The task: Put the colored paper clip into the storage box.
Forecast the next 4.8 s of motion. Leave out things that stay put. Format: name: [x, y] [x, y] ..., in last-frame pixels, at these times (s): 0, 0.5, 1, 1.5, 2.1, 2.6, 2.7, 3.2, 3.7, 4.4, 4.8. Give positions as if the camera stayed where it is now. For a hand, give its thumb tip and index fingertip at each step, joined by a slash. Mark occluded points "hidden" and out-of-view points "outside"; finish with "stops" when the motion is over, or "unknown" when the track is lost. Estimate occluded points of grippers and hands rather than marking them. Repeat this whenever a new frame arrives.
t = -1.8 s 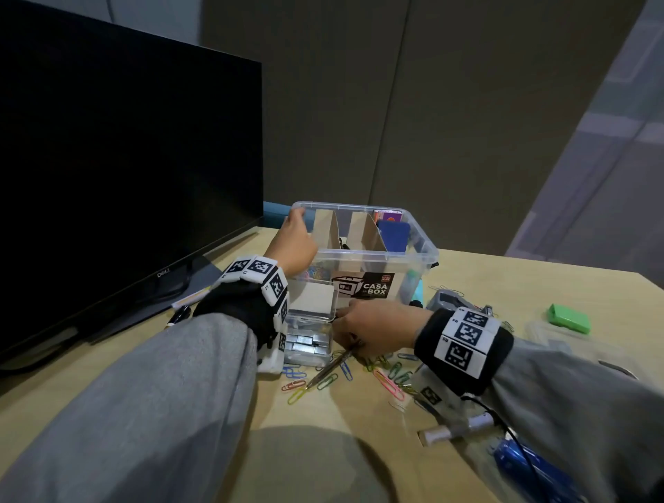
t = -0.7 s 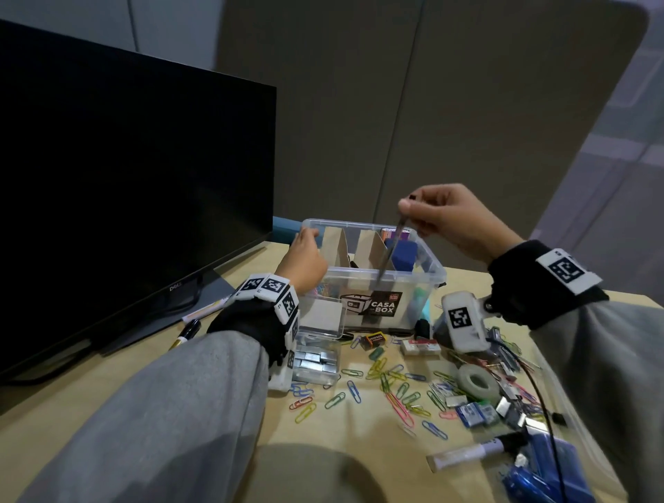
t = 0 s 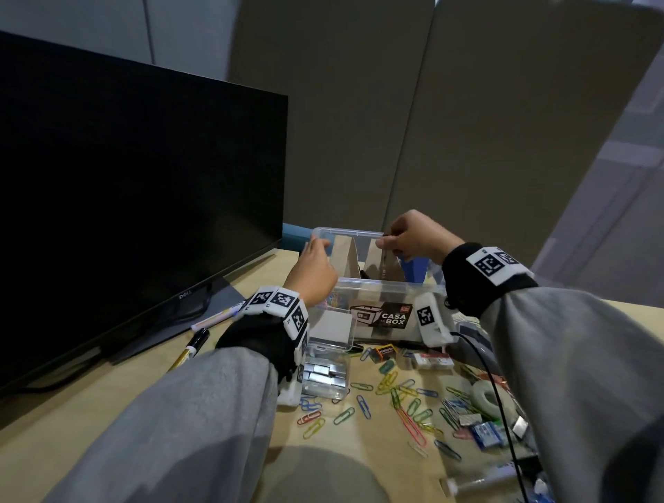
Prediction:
silver staple strip: hidden hidden [363, 261] [374, 295] [380, 334] [387, 350] [393, 352] [388, 348] [375, 345] [366, 329] [361, 319]
silver staple strip: hidden hidden hidden hidden hidden hidden hidden hidden hidden [384, 339] [364, 319]
left hand: [327, 269]/[329, 239] [327, 268]/[329, 239] [348, 243]/[350, 236] [372, 299]/[373, 293] [379, 324]/[381, 329] [380, 345]/[390, 345] [383, 349]/[393, 348] [381, 362]/[390, 352] [366, 355]/[374, 342] [375, 349]/[379, 332] [354, 321]/[355, 307]
right hand: [376, 237]/[386, 248] [370, 239]/[391, 243] [371, 257]/[364, 258] [373, 301]/[379, 299] [468, 361]/[460, 353] [471, 438]/[470, 412] [468, 435]/[465, 409] [441, 390]/[440, 378] [441, 374]/[438, 368] [392, 331]/[389, 330] [369, 311]/[364, 314]

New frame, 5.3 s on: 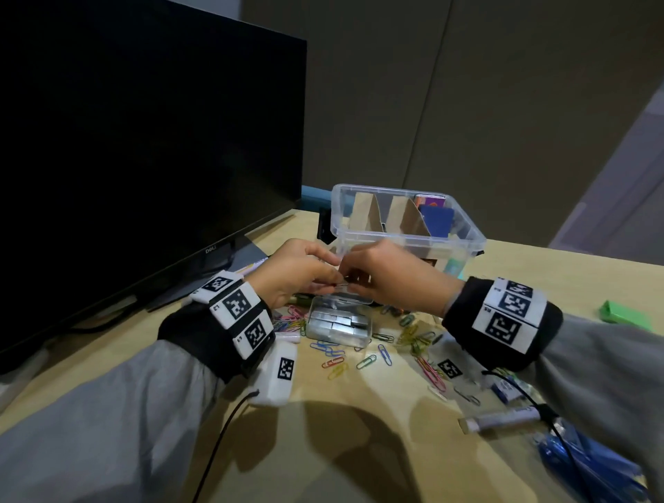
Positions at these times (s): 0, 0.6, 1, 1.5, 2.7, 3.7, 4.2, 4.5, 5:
left hand: [336, 278]/[340, 264] [309, 304]/[308, 298] [299, 306]/[305, 301] [267, 298]/[285, 286] [314, 270]/[315, 261] [307, 307]/[300, 304] [311, 317]/[308, 310] [287, 280]/[291, 282] [261, 328]/[271, 318]
right hand: [344, 285]/[338, 277] [330, 317]/[331, 319] [327, 320]/[323, 316] [340, 297]/[341, 298] [323, 286]/[326, 275] [341, 301]/[342, 303] [335, 303]/[332, 303] [334, 296]/[332, 304] [343, 308]/[348, 311]

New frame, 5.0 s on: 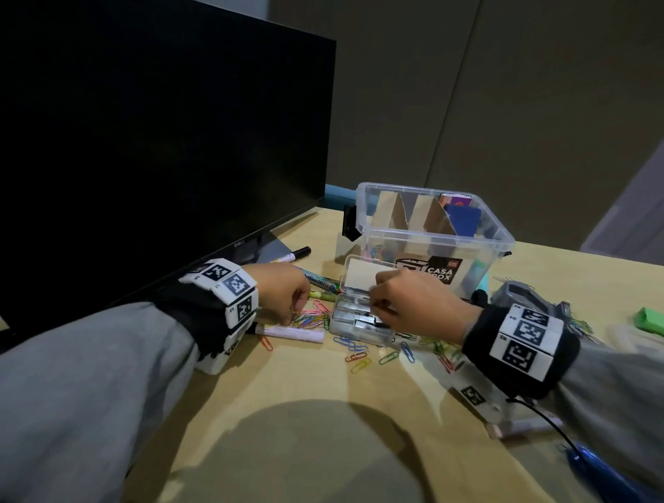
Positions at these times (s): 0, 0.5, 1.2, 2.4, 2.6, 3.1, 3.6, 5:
left hand: [286, 321]/[296, 312] [300, 301]/[306, 304] [296, 301]/[308, 300] [395, 307]/[409, 278] [391, 295]/[397, 291] [354, 308]/[376, 325] [362, 303]/[384, 316] [355, 293]/[368, 301]
right hand: [367, 304]/[372, 308] [412, 298]/[416, 300] [410, 305]/[414, 309] [396, 306]/[388, 299] [399, 298]/[397, 293] [401, 303]/[397, 295] [398, 304]/[389, 301] [393, 313]/[388, 319]

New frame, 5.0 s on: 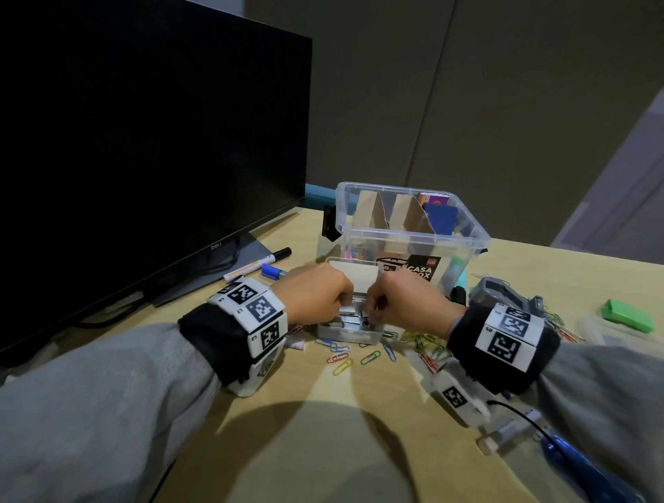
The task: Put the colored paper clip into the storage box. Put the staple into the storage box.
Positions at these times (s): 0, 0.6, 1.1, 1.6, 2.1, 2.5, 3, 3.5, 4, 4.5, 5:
silver staple strip: hidden hidden hidden hidden [477, 275] [522, 279] [489, 234] [487, 237] [497, 269] hidden hidden
clear tape roll: hidden hidden [537, 352] [537, 352] [537, 352] [537, 352] [537, 352] [537, 352] [537, 352] [476, 361] [435, 340]
left hand: [335, 293]/[349, 301] [347, 295]/[355, 301] [422, 247]/[432, 229] [419, 264]/[415, 238] [483, 252]/[477, 240] [523, 269]/[523, 265] [483, 228]/[484, 227] [482, 229]/[484, 226] [499, 259]/[507, 256] [456, 352]/[484, 349] [410, 340]/[428, 333]
right hand: [374, 312]/[369, 318] [386, 290]/[382, 295] [486, 295]/[480, 303] [442, 349]/[453, 333] [475, 280]/[484, 278] [519, 284]/[529, 276] [560, 334]/[582, 337] [545, 354]/[556, 349] [545, 340]/[543, 355] [500, 332]/[478, 335] [545, 388]/[553, 359]

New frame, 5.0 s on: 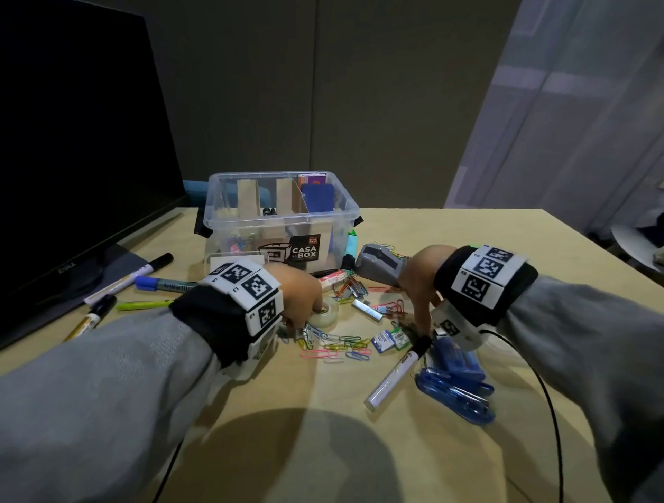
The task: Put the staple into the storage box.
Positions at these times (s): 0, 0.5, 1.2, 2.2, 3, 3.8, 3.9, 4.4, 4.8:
silver staple strip: hidden hidden hidden [310, 286] [299, 270] [276, 257] hidden hidden hidden
left hand: [299, 320]/[320, 308] [293, 319]/[313, 309] [304, 283]/[311, 287] [299, 281]/[309, 278] [287, 270]/[296, 265] [269, 257]/[270, 247] [258, 259]/[257, 251] [225, 320]/[238, 304] [214, 337]/[237, 318]
right hand: [418, 331]/[423, 305] [391, 322]/[386, 311] [358, 281]/[354, 281] [343, 307]/[352, 296] [327, 264]/[319, 261] [276, 257]/[269, 250] [263, 262]/[255, 256] [248, 293]/[250, 294] [243, 295]/[249, 298]

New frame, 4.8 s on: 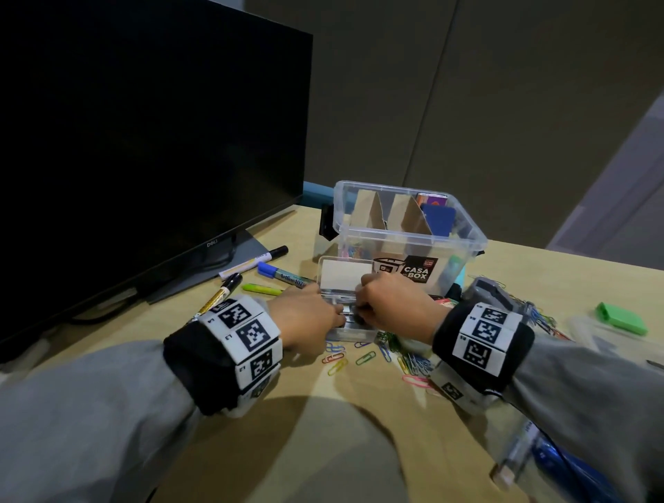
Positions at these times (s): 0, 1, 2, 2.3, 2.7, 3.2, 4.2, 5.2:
short staple strip: [472, 344] [472, 344] [472, 344] [472, 344] [465, 325] [457, 301] [430, 253] [393, 259]
left hand: [322, 336]/[341, 322] [323, 339]/[335, 324] [435, 229]/[434, 227] [425, 218]/[428, 223] [427, 224]/[435, 225] [447, 247]/[454, 235] [419, 250]/[422, 252] [385, 252]/[390, 245]
right hand: [355, 303]/[357, 307] [357, 299]/[356, 299] [481, 294]/[473, 298] [486, 328]/[484, 325] [466, 343]/[475, 334] [456, 308]/[456, 307] [424, 260]/[425, 256] [399, 255]/[395, 255]

